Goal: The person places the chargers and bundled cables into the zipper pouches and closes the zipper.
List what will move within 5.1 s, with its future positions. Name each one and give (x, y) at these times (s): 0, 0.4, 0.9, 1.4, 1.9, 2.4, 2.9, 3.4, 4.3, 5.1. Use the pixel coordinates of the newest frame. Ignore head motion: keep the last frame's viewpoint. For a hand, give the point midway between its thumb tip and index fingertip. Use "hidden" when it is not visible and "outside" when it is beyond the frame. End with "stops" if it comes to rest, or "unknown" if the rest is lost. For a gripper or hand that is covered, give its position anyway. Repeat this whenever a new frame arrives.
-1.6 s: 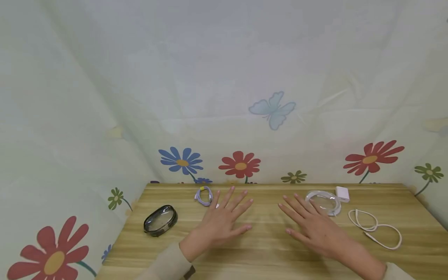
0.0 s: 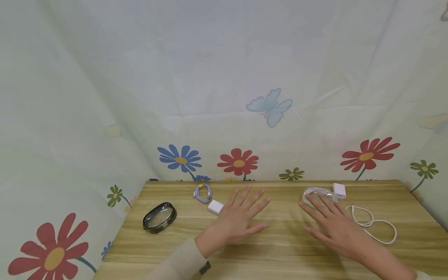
clear zipper pouch with white trim: (320, 196) (320, 196) (320, 196) (320, 196) (320, 196) (320, 196) (320, 196) (320, 196) (320, 196) (326, 213)
white cable: (371, 223) (371, 223) (371, 223) (371, 223) (371, 223) (371, 223) (371, 223) (371, 223) (371, 227) (355, 223)
left hand: (263, 210) (264, 212) (268, 216) (271, 219) (276, 220) (280, 220) (290, 223) (301, 223) (318, 206) (322, 211)
right hand: (296, 214) (300, 213) (308, 215) (316, 216) (326, 219) (334, 220) (338, 224) (345, 227) (359, 228) (365, 227)

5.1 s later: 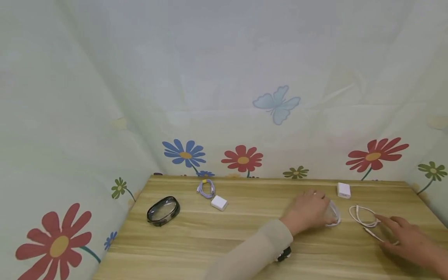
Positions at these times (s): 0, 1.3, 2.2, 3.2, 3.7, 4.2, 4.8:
clear zipper pouch with white trim: (330, 212) (324, 206) stops
white cable: (367, 222) (366, 213) (366, 211) (377, 218) (374, 215) (380, 210) (383, 204)
left hand: (325, 210) (318, 210) (324, 209) (318, 203) (318, 205) (320, 201) (319, 197)
right hand: (369, 228) (352, 222) (349, 222) (356, 224) (355, 219) (354, 208) (338, 207)

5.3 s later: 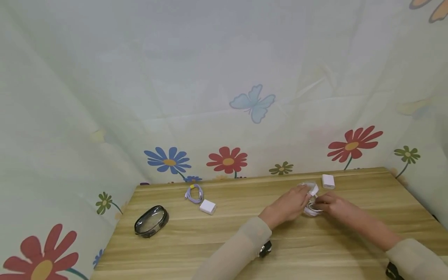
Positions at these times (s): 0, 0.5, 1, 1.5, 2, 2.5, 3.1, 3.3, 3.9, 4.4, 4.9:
left hand: (304, 189) (305, 191) (305, 193) (305, 193) (304, 193) (303, 194) (303, 193) (305, 194) (308, 208) (309, 203) (305, 200)
right hand: (308, 206) (314, 210) (316, 211) (308, 203) (321, 204) (318, 206) (308, 201) (309, 202) (314, 197) (324, 183) (321, 178)

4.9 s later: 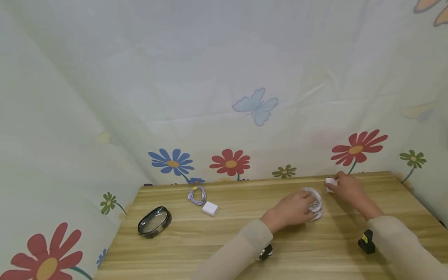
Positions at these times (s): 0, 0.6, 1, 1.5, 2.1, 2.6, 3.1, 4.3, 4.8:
white charger block: (331, 184) (328, 182) (328, 183) (330, 186) (329, 201) (322, 205) (318, 205) (319, 209) (319, 211)
left hand: (308, 203) (307, 200) (307, 194) (307, 193) (308, 194) (307, 196) (307, 199) (308, 205) (307, 207)
right hand: (325, 182) (323, 182) (321, 182) (321, 185) (319, 199) (313, 202) (309, 203) (320, 205) (320, 202)

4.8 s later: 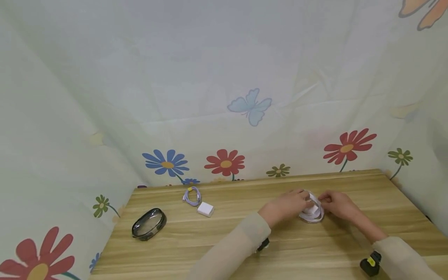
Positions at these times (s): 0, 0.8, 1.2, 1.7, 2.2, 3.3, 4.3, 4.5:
right hand: (314, 200) (310, 196) (313, 196) (308, 214) (308, 210) (309, 206) (314, 200) (312, 200)

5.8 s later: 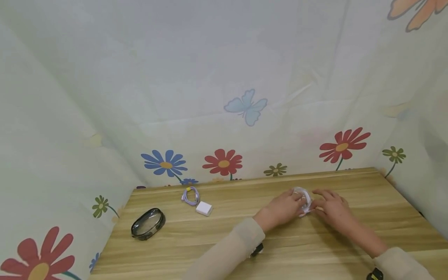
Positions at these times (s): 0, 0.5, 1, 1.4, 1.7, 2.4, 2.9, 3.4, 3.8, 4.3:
white charger block: hidden hidden hidden (294, 195) hidden hidden hidden (299, 196) (300, 194) (306, 196)
left hand: (298, 204) (298, 207) (295, 210) (285, 200) (290, 198) (289, 200) (288, 203) (286, 201) (296, 204) (294, 202)
right hand: (305, 208) (310, 201) (309, 196) (304, 202) (299, 204) (303, 203) (298, 198) (297, 211) (305, 202) (304, 194)

